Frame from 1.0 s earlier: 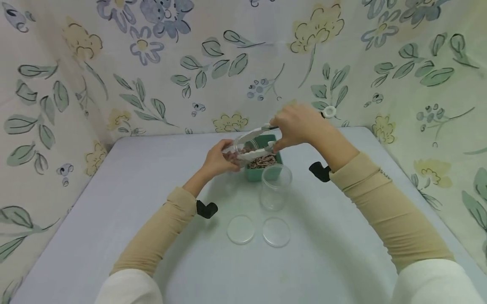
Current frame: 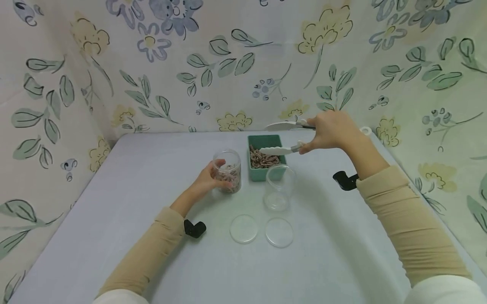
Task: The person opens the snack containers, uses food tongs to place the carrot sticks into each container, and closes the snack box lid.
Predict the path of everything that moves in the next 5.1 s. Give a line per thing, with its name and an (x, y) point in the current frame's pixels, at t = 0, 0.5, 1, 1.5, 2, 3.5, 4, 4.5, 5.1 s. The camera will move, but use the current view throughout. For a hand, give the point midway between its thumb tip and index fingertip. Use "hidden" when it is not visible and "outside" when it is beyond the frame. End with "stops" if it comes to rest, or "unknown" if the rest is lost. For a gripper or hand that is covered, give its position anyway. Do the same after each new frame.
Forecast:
white-tipped metal food tongs: (306, 137) (313, 137) (311, 138) (309, 140) (284, 142) (285, 154) (287, 155) (293, 150) (299, 146)
clear plastic snack jar: (279, 188) (279, 188) (279, 188) (274, 188) (261, 184) (259, 185) (258, 185) (261, 184) (260, 180)
bunch of pinkish-brown snack sticks: hidden hidden hidden hidden hidden (262, 159) (262, 157) (262, 153) (266, 148)
left hand: (226, 171) (248, 174) (278, 185) (274, 183) (260, 179) (258, 179) (257, 179) (260, 178) (259, 176)
right hand: (305, 137) (313, 137) (311, 139) (308, 143) (287, 150) (288, 160) (285, 158) (293, 153) (301, 148)

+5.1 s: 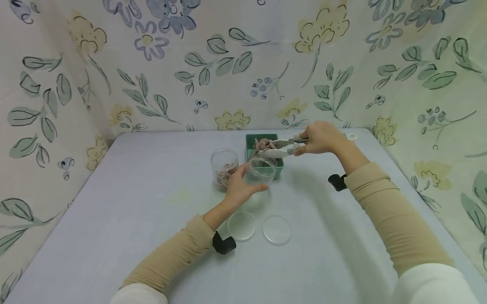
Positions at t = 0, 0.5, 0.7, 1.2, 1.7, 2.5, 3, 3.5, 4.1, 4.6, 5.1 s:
white-tipped metal food tongs: (297, 145) (302, 140) (306, 136) (304, 146) (300, 149) (297, 138) (287, 118) (284, 129) (281, 137) (281, 142) (283, 149)
bunch of pinkish-brown snack sticks: (263, 147) (266, 141) (268, 137) (264, 151) (261, 159) (252, 184) stops
right hand: (298, 147) (303, 143) (308, 139) (306, 147) (302, 154) (297, 140) (286, 117) (287, 132) (281, 141) (285, 146) (285, 152)

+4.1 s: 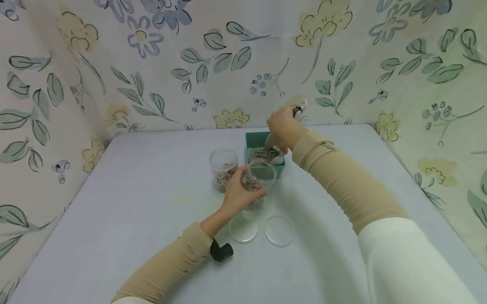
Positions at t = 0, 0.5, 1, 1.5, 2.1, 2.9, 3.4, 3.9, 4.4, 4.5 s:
white-tipped metal food tongs: (282, 135) (282, 141) (284, 148) (285, 152) (291, 149) (310, 149) (299, 152) (315, 129) (281, 141) (280, 142)
bunch of pinkish-brown snack sticks: hidden hidden (259, 157) (259, 155) (261, 150) (267, 159) (268, 175) hidden hidden hidden
right hand: (282, 139) (286, 145) (286, 150) (287, 156) (292, 150) (310, 151) (301, 158) (313, 132) (282, 145) (281, 147)

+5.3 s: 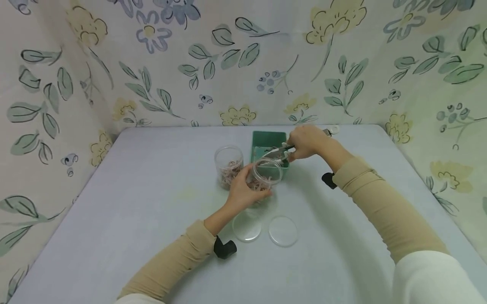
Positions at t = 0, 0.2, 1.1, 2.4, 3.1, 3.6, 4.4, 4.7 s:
white-tipped metal food tongs: (288, 149) (293, 147) (308, 155) (323, 148) (322, 165) (315, 170) (317, 176) (317, 176)
clear plastic snack jar: (263, 180) (264, 180) (263, 180) (262, 186) (273, 186) (275, 183) (275, 179) (274, 177)
bunch of pinkish-brown snack sticks: (264, 162) (264, 160) (262, 148) hidden hidden hidden hidden hidden
left hand: (264, 178) (264, 177) (262, 175) (263, 180) (271, 181) (273, 180) (273, 171) (260, 181)
right hand: (291, 155) (294, 149) (307, 154) (319, 144) (322, 160) (311, 165) (318, 139) (292, 149)

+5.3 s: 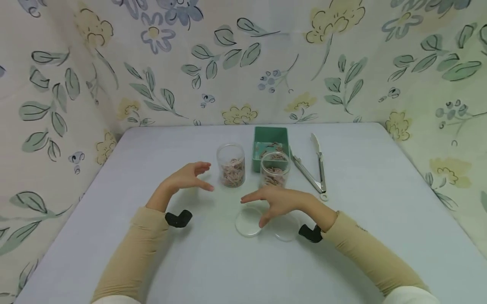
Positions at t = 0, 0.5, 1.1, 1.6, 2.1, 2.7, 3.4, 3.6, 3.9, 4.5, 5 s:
clear plastic snack jar: (231, 165) (232, 165) (229, 169) (243, 186) (247, 195) (246, 188) (247, 187) (248, 190) (246, 191) (240, 187) (239, 183)
round clear plastic lid: (249, 222) (247, 222) (263, 182) (255, 180) (260, 188) (260, 180) (259, 179) (260, 181) (256, 184) (241, 176) (238, 173)
left hand: (213, 176) (231, 168) (229, 172) (241, 190) (246, 198) (246, 192) (247, 189) (249, 193) (249, 194) (243, 188) (238, 184)
right hand: (249, 215) (244, 228) (260, 187) (256, 181) (258, 190) (254, 172) (256, 177) (253, 180) (253, 185) (236, 174) (233, 169)

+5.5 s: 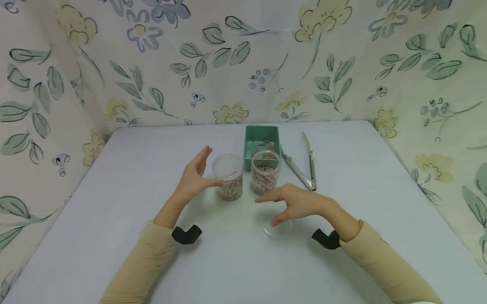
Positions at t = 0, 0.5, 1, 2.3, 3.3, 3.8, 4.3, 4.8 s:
clear plastic snack jar: (266, 173) (266, 173) (267, 175) (275, 203) (273, 201) (272, 195) (271, 193) (272, 203)
round clear plastic lid: (276, 223) (278, 224) (296, 200) (288, 190) (284, 185) (286, 182) (282, 180) (284, 185)
left hand: (217, 164) (253, 191) (261, 178) (272, 201) (270, 198) (269, 196) (269, 192) (272, 196)
right hand: (263, 215) (273, 226) (292, 200) (287, 191) (283, 175) (281, 178) (280, 178) (279, 182)

